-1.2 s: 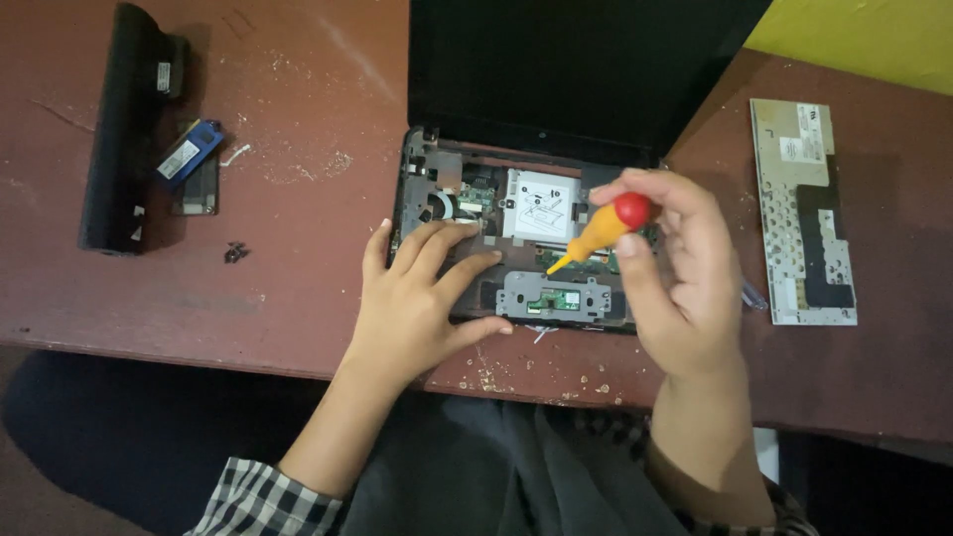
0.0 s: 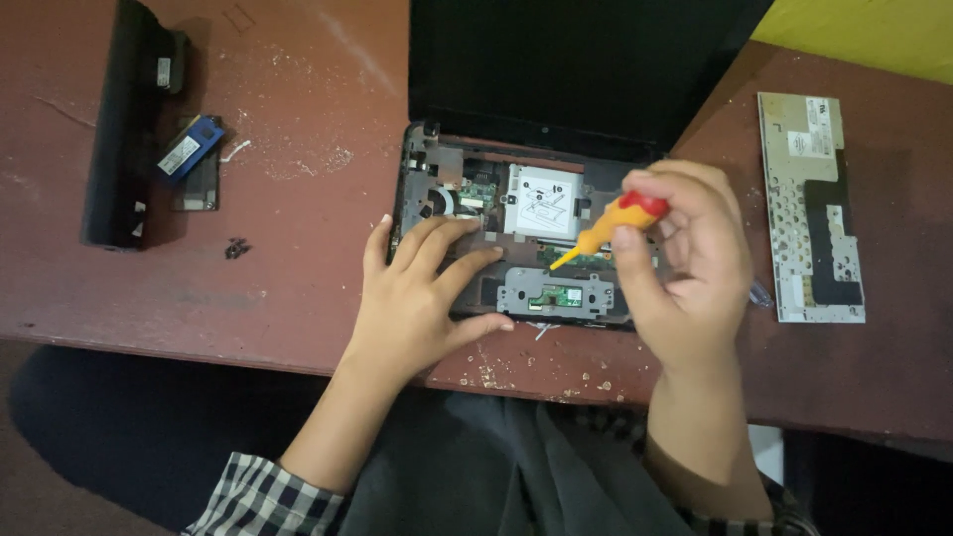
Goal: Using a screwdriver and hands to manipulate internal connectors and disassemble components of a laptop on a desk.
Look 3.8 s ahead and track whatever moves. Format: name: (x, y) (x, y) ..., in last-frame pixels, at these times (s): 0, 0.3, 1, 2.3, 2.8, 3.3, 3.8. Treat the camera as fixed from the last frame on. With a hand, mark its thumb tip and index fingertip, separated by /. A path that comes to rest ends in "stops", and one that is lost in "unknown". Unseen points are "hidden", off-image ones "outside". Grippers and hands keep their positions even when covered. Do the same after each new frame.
yellow screwdriver with red cap: (608, 226) (672, 216) (735, 220) (683, 238) (621, 272) (649, 266) (660, 251)
left hand: (516, 322)/(492, 250) (518, 318)/(489, 244) (306, 195)/(302, 174) (289, 184)/(275, 167) (496, 308)/(468, 222) stops
right hand: (625, 221)/(629, 183) (716, 209)/(756, 170) (796, 220)/(841, 185) (703, 228)/(726, 198) (629, 282)/(626, 267) (694, 261)/(660, 249) (695, 244)/(679, 235)

